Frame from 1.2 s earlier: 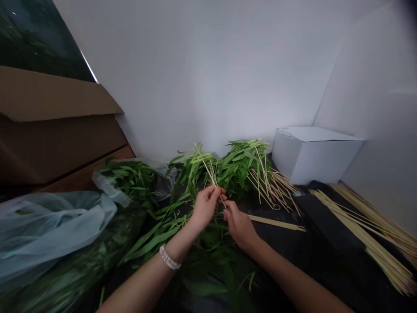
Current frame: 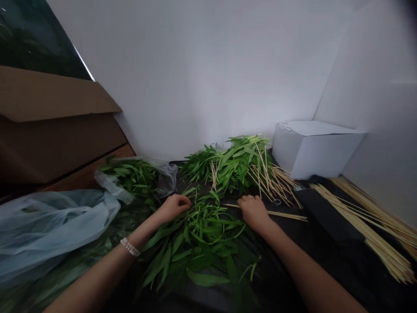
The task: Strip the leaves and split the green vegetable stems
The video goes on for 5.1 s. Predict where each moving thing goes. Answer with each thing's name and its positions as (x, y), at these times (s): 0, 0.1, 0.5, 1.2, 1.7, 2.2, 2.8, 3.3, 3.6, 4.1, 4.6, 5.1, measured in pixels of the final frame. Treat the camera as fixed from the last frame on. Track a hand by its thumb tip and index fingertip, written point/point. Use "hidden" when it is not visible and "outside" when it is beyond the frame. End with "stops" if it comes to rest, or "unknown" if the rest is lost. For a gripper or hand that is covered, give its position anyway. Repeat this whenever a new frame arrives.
thin bamboo skewer: hidden hidden hidden hidden (236, 212) (219, 204) (219, 205) (219, 206) (219, 204) (218, 205) stops
leafy green vegetable stem: hidden hidden hidden (202, 215) (188, 196) (205, 215) (205, 214) (206, 214) (203, 212) (204, 214) stops
left hand: (191, 207)/(192, 207) (190, 211)/(191, 212) (198, 218)/(204, 210) (204, 223)/(206, 218) (194, 193)/(194, 190) (209, 205)/(209, 202) (208, 204)/(209, 202) (208, 204)/(207, 202) (205, 201)/(205, 200) (208, 203)/(208, 202) stops
right hand: (246, 207)/(241, 208) (246, 206)/(241, 207) (243, 203)/(238, 203) (230, 213)/(223, 210) (233, 211)/(225, 209) (230, 209)/(220, 202) (229, 211)/(219, 203) (229, 211)/(219, 203) (229, 210)/(219, 203) (229, 211)/(218, 203) stops

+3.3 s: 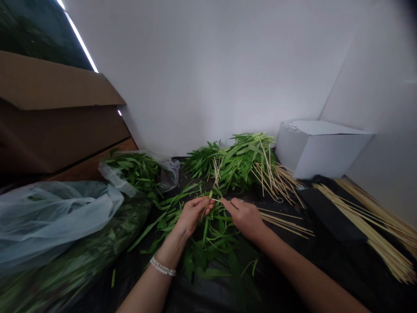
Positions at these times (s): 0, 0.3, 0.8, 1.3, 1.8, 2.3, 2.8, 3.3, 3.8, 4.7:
thin bamboo skewer: (222, 202) (222, 200) (221, 201) (221, 201) (221, 204) (221, 204) (219, 202) (238, 195) (229, 191) (226, 192)
leafy green vegetable stem: (208, 210) (206, 207) (207, 209) (208, 209) (209, 210) (209, 210) (210, 210) (242, 217) (222, 204) (216, 202)
left hand: (211, 199)/(211, 197) (208, 197)/(208, 196) (211, 199)/(211, 198) (212, 200)/(210, 198) (213, 201)/(212, 199) (214, 203)/(213, 201) (213, 202)/(213, 201) (195, 194)/(196, 194) (192, 206)/(191, 208) (190, 209)/(192, 210)
right hand: (232, 208)/(222, 199) (232, 206)/(222, 198) (231, 207)/(221, 199) (231, 208)/(221, 200) (230, 210)/(221, 201) (230, 210)/(221, 204) (227, 207)/(222, 205) (242, 197)/(235, 195) (237, 201)/(231, 196) (236, 201)/(229, 197)

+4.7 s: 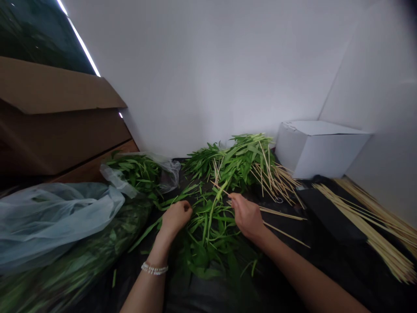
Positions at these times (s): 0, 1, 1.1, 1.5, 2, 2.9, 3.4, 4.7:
thin bamboo skewer: (225, 192) (219, 200) (217, 200) (217, 201) (217, 200) (217, 202) (217, 202) (226, 195)
leafy green vegetable stem: (215, 203) (208, 205) (208, 205) (208, 206) (208, 206) (207, 207) (208, 206) (221, 208)
leafy green vegetable stem: (192, 210) (195, 197) (196, 198) (197, 200) (196, 201) (198, 202) (199, 203) (240, 204)
left hand: (190, 210)/(191, 211) (197, 194)/(196, 189) (198, 195)/(197, 190) (199, 196)/(197, 192) (198, 195)/(197, 192) (201, 197)/(198, 194) (201, 196)/(199, 195) (189, 206)/(188, 207)
right hand: (234, 202)/(228, 197) (229, 207)/(221, 201) (228, 208)/(220, 201) (228, 209)/(219, 200) (229, 209)/(219, 200) (229, 210)/(219, 202) (228, 209)/(218, 202) (235, 205)/(225, 198)

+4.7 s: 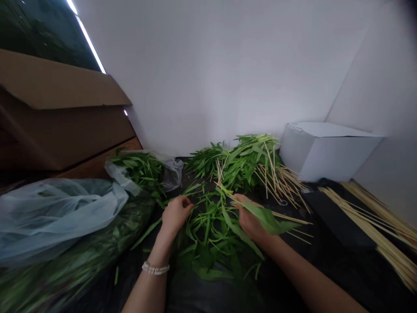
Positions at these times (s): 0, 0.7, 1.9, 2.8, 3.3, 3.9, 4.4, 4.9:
thin bamboo skewer: (231, 196) (224, 199) (221, 203) (221, 203) (221, 204) (221, 205) (225, 197) (233, 190)
leafy green vegetable stem: (225, 209) (214, 206) (211, 208) (211, 208) (211, 208) (211, 209) (214, 203) (225, 194)
leafy green vegetable stem: (244, 205) (211, 201) (208, 205) (208, 204) (209, 205) (209, 206) (212, 200) (222, 192)
leafy green vegetable stem: (193, 207) (196, 205) (202, 207) (202, 207) (202, 208) (204, 208) (209, 203) (220, 197)
left hand: (193, 205)/(191, 206) (199, 195)/(197, 192) (204, 197)/(202, 193) (204, 197)/(202, 193) (204, 196)/(203, 195) (208, 199)/(206, 198) (202, 194)/(204, 196) (200, 202)/(195, 211)
right hand: (239, 206)/(230, 198) (235, 207)/(227, 202) (232, 210)/(223, 204) (233, 211)/(224, 205) (232, 211)/(223, 205) (232, 212)/(223, 206) (236, 206)/(228, 201) (244, 200)/(237, 196)

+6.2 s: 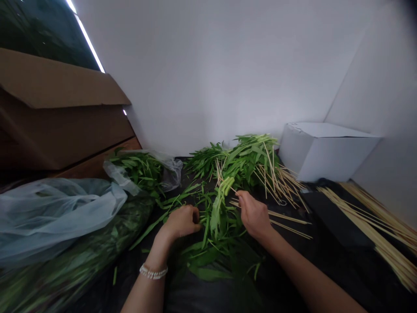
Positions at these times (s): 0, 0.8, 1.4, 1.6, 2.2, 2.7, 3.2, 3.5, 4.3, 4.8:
thin bamboo skewer: (233, 189) (231, 191) (223, 201) (222, 201) (222, 201) (221, 201) (222, 202) (222, 203) (212, 196) (225, 179)
leafy green vegetable stem: (199, 219) (190, 200) (197, 198) (199, 199) (198, 196) (199, 195) (200, 196) (203, 198) (187, 189) (200, 165)
left hand: (198, 225)/(197, 223) (194, 194)/(197, 189) (201, 195)/(197, 197) (202, 194)/(202, 195) (202, 195)/(202, 195) (203, 196)/(201, 195) (203, 197)/(201, 196) (206, 199)/(203, 198) (197, 191)/(196, 192) (198, 195)/(199, 189)
right hand: (242, 199)/(235, 195) (239, 200)/(233, 197) (233, 208)/(225, 205) (232, 208)/(225, 204) (232, 208)/(225, 203) (232, 208)/(224, 204) (232, 209)/(224, 205) (232, 210)/(223, 205) (232, 207)/(224, 202) (241, 198)/(235, 198)

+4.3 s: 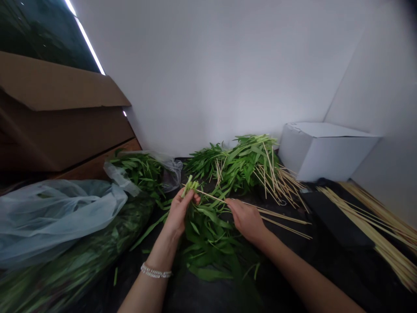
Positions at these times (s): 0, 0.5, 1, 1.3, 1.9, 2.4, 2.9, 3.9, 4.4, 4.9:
thin bamboo skewer: (212, 197) (224, 179) (220, 181) (221, 182) (226, 178) (213, 149) (222, 162) (220, 172) stops
leafy green vegetable stem: (186, 190) (199, 165) (199, 162) (200, 162) (208, 153) (201, 129) hidden hidden hidden hidden
thin bamboo skewer: hidden hidden hidden hidden hidden hidden hidden (256, 208) (256, 209) (238, 194)
left hand: (197, 192)/(195, 192) (197, 195)/(199, 190) (217, 207)/(221, 206) (208, 203)/(218, 207) (233, 191)/(235, 192) (215, 158)/(215, 161) (221, 171)/(220, 170) (214, 181)/(215, 182) (182, 196)/(183, 195) (192, 203)/(192, 204)
right hand: (232, 207)/(224, 202) (241, 199)/(235, 198) (235, 203)/(230, 202) (235, 203)/(230, 204) (235, 201)/(230, 203) (230, 205)/(227, 194) (229, 206)/(225, 194) (247, 201)/(248, 203) (250, 202)/(249, 205) (242, 197)/(241, 199)

